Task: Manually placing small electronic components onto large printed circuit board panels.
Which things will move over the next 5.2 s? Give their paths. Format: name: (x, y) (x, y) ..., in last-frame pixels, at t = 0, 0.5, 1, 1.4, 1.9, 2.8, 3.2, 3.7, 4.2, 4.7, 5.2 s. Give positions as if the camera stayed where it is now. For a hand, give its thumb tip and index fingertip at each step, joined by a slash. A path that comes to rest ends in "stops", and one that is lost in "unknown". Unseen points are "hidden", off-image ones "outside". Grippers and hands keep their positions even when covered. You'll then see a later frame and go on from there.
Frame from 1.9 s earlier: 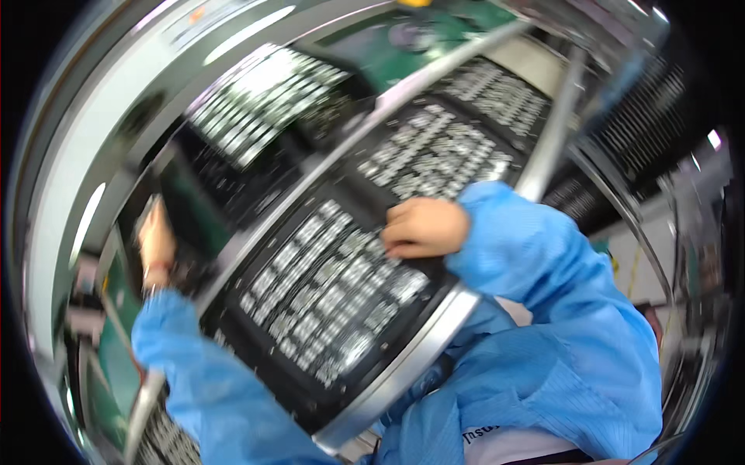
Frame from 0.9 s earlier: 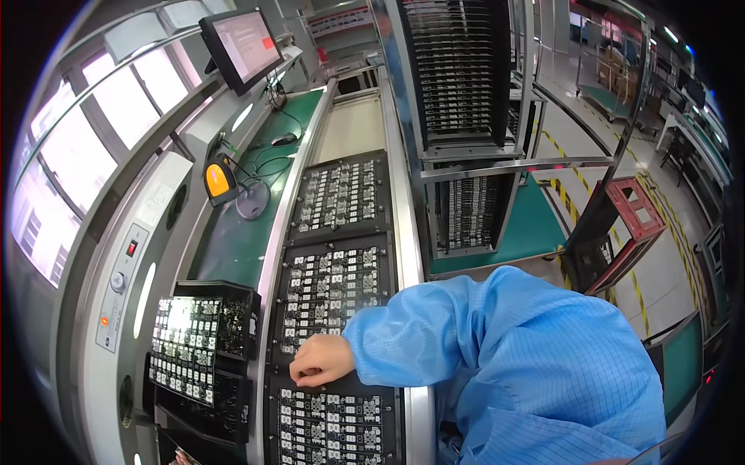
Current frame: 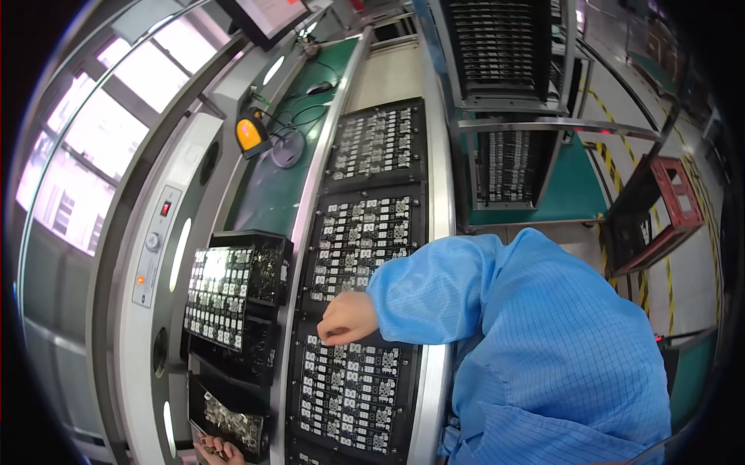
bunch of small metal connectors: (213, 448) (361, 425) (366, 426) (333, 436) outside outside outside outside outside outside (353, 462)
small silver metal connector: hidden hidden (343, 396) (347, 396) (336, 404) (304, 426) stops
small silver metal connector: hidden hidden hidden hidden hidden hidden hidden hidden outside (348, 462) (350, 451)
left hand: (194, 440)/(208, 446) (345, 420)/(355, 404) (348, 412)/(362, 400) (314, 433)/(318, 418) outside outside outside outside outside/(336, 461) (346, 461)/(349, 446) (347, 458)/(354, 452)
right hand: (329, 345)/(331, 340) (356, 412)/(324, 418) (355, 394)/(334, 395) (357, 393)/(341, 400) (344, 396)/(330, 407) (310, 420)/(296, 428) (310, 422)/(296, 429) (311, 421)/(302, 427) (324, 458)/(311, 461) (347, 451)/(338, 457) (358, 443)/(345, 450)

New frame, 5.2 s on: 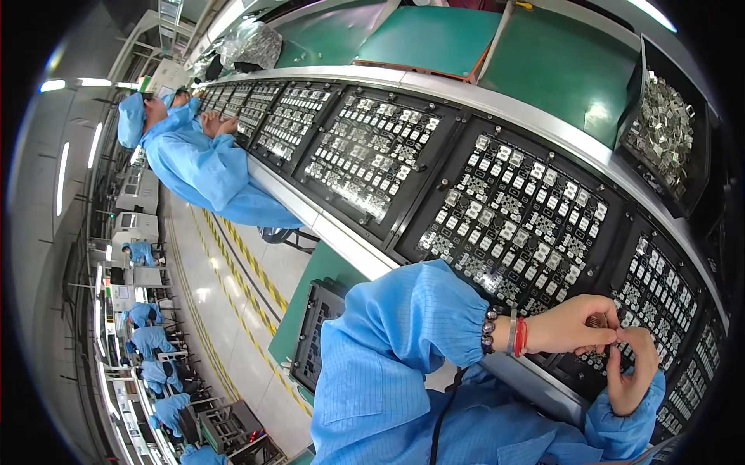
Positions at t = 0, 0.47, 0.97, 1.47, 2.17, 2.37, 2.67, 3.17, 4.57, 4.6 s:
bunch of small metal connectors: (596, 322) (598, 317) (569, 279) (574, 286) (576, 295) (578, 297) (578, 307) hidden (595, 311) (593, 312)
small silver metal connector: (616, 338) (618, 331) (629, 321) (631, 318) (613, 306) (613, 307) hidden hidden hidden hidden
small silver metal connector: hidden hidden hidden hidden hidden hidden hidden (642, 289) (671, 278) (669, 274)
left hand: (615, 338)/(610, 336) (614, 326)/(616, 319) (585, 243)/(596, 260) (587, 255)/(596, 276) (591, 264)/(600, 283) (594, 266)/(602, 286) (602, 274)/(610, 291) (643, 285)/(640, 298) (613, 298)/(620, 304) (611, 298)/(618, 303)
right hand: (618, 352)/(622, 337) (617, 348)/(628, 324) (629, 334)/(633, 314) (626, 327)/(632, 305) (615, 319)/(620, 288) (612, 322)/(619, 292) (614, 323)/(618, 296) (658, 302)/(668, 279) (672, 284)/(673, 274) (671, 279)/(671, 269)

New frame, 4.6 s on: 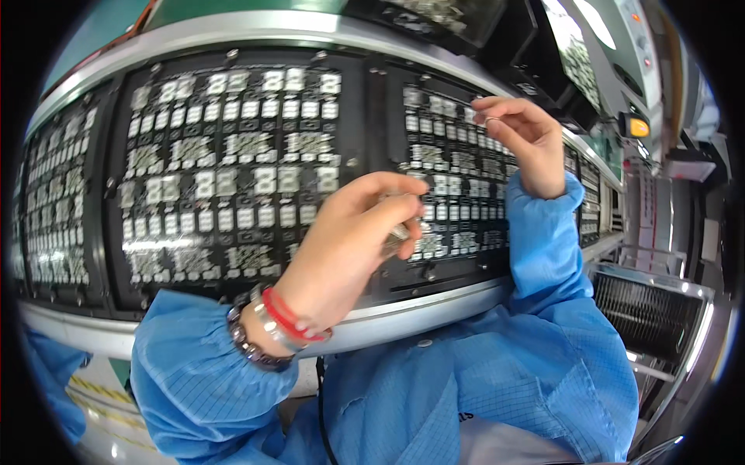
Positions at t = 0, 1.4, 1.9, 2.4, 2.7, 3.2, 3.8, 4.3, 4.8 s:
bunch of small metal connectors: (396, 229) (391, 197) (387, 196) (395, 205) (434, 163) (460, 151) (484, 141) hidden hidden
small silver metal connector: (487, 122) (460, 107) (453, 107) (450, 110) (458, 109) stops
left hand: (414, 197)/(429, 193) (415, 187)/(432, 175) (408, 176)/(425, 166) (420, 173)/(436, 159) (473, 172)/(476, 151) (542, 196)/(538, 183) (379, 350)/(372, 341) (427, 392)/(423, 390) (381, 391)/(382, 386)
right hand: (491, 127)/(486, 116) (462, 115)/(456, 84) (456, 115)/(449, 84) (454, 117)/(452, 93) (474, 111)/(471, 91) (505, 139)/(496, 124) (470, 101)/(472, 111) (382, 220)/(418, 224) (354, 216)/(369, 235)

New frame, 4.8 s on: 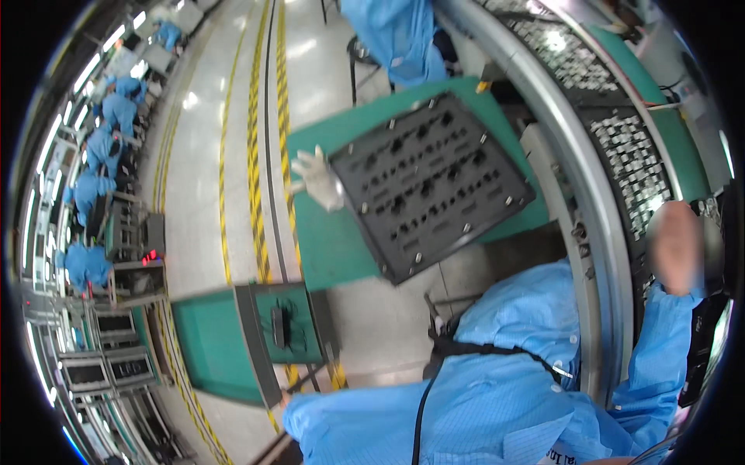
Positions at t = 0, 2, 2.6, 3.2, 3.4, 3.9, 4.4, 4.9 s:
bunch of small metal connectors: hidden (673, 304) (679, 245) (675, 235) (672, 243) stops
small silver metal connector: hidden hidden (682, 330) (667, 315) (669, 317) (656, 296) stops
left hand: (352, 385)/(356, 384) (675, 293)/(675, 300) (688, 240)/(685, 252) (683, 224)/(681, 242) (682, 235)/(678, 251) (682, 239)/(680, 249) stops
right hand: (682, 205)/(684, 208) (685, 310)/(690, 299) (679, 335)/(689, 326) (665, 321)/(675, 307) (665, 316)/(674, 302) (654, 302)/(662, 286) stops

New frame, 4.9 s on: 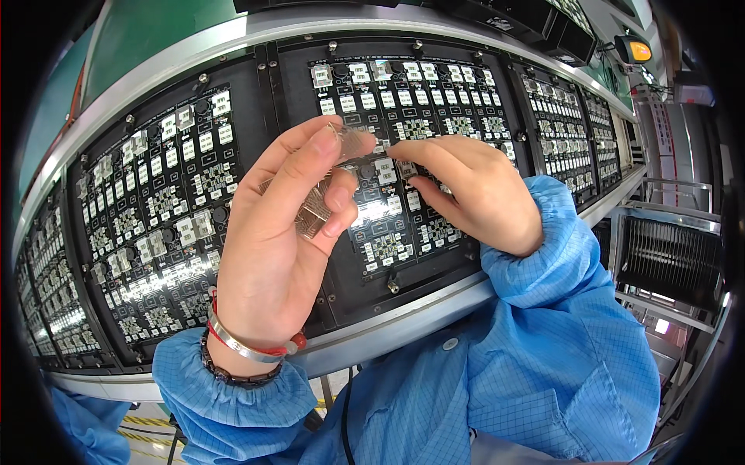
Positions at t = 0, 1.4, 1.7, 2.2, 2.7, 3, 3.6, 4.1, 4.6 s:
bunch of small metal connectors: (314, 198) (351, 227) (356, 229) (357, 228) (359, 227) (366, 226) (379, 220) (368, 235) (364, 214)
small silver metal connector: hidden (467, 48) (437, 61) (430, 70) stops
small silver metal connector: hidden hidden hidden hidden hidden hidden (409, 193) (435, 171) (471, 134)
left hand: (311, 134)/(340, 118) (347, 170)/(377, 172) (362, 165)/(385, 171) unknown
right hand: (420, 182)/(399, 153) (473, 62)/(461, 38) (443, 65)/(431, 44) (439, 77)/(421, 45) (433, 80)/(419, 49) (434, 80)/(424, 52) (431, 202)/(405, 156) (437, 197)/(420, 175) (483, 160)/(465, 142)

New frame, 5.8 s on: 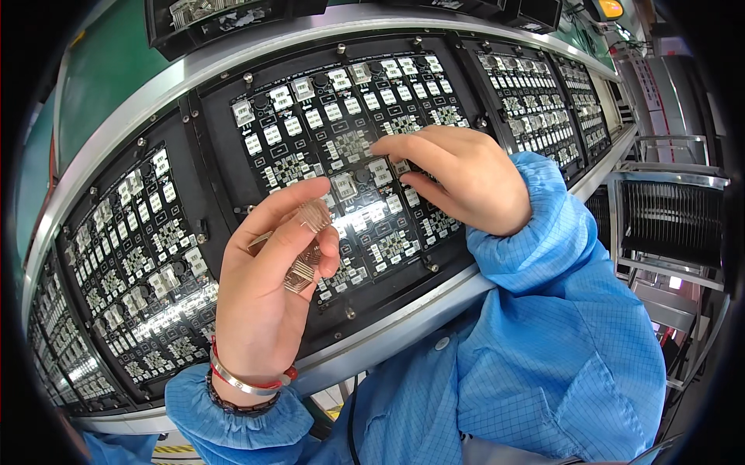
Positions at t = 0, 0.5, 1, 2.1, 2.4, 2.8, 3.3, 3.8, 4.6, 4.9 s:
bunch of small metal connectors: (300, 256) (302, 263) (332, 274) (330, 274) (326, 265) (348, 272) (336, 271) (319, 259) (321, 256) (349, 273)
small silver metal connector: (314, 216) (339, 226) (438, 64) (410, 69) stops
small silver metal connector: hidden hidden hidden hidden hidden hidden (455, 120) (446, 148) stops
left hand: (306, 211)/(321, 185) (332, 224)/(328, 205) (327, 210)/(351, 200) (332, 201)/(349, 223) (299, 201)/(354, 208) (324, 197)/(371, 200) (324, 204)/(362, 188) (290, 206)/(341, 198) (301, 203)/(342, 203) (345, 210)/(373, 225)
right hand: (411, 175)/(380, 146) (407, 213)/(385, 149) (443, 76)/(424, 52) (417, 73)/(393, 44) (420, 70)/(400, 42) (398, 187)/(365, 143) (465, 128)/(449, 119) (460, 156)/(441, 139) (452, 160)/(431, 132) (456, 162)/(443, 130)

